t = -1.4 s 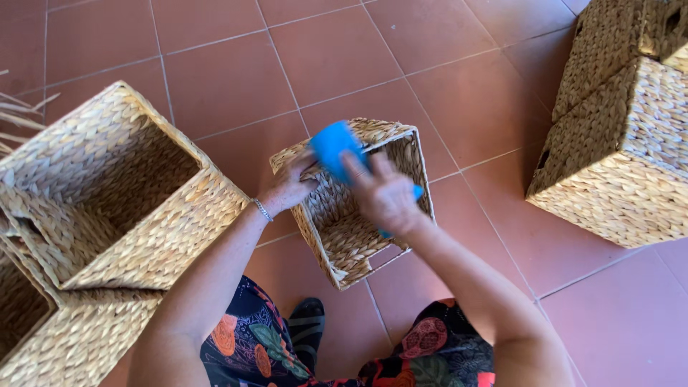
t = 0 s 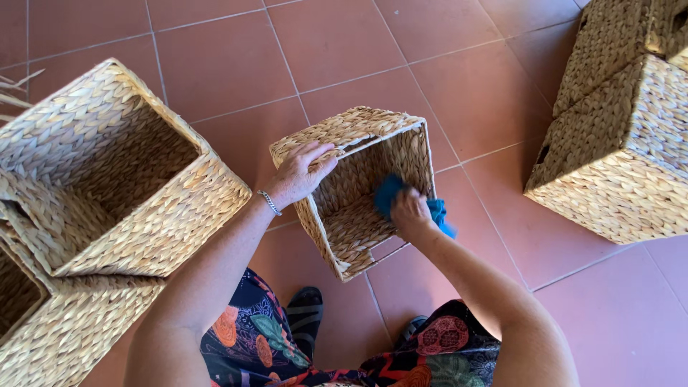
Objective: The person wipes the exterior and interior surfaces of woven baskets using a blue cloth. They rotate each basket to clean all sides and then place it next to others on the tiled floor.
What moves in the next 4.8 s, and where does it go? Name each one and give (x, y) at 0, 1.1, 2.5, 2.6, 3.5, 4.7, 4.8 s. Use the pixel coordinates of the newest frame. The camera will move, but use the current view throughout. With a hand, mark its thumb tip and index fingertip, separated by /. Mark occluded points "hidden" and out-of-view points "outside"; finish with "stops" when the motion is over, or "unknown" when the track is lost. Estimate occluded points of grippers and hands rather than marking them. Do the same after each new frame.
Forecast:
blue cloth: (406, 204) (353, 183) (362, 235) (382, 206) (368, 251) (417, 177) (421, 196)
small woven basket: (355, 190) (367, 186) (364, 180) (364, 178) (359, 182) (358, 194) (358, 193)
left hand: (335, 164)/(331, 148) (330, 159)/(331, 146) (342, 176)/(337, 149) (342, 180)/(338, 151) (339, 168)/(332, 147) stops
right hand: (402, 219)/(401, 202) (346, 156)/(347, 146) (366, 235)/(353, 230) (383, 210)/(382, 208) (360, 252)/(356, 245) (413, 185)/(411, 170) (411, 214)/(412, 200)

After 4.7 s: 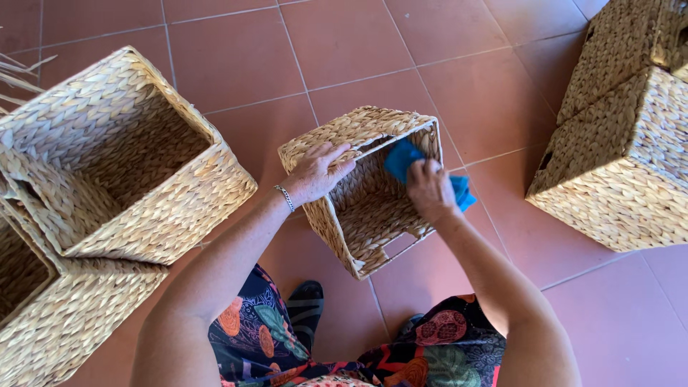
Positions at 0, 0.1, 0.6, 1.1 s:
blue cloth: (421, 174) (424, 193) (413, 185) (364, 231)
right hand: (417, 182)/(416, 167) (413, 210)/(415, 197) (402, 197)/(404, 191) (367, 240)/(354, 232)

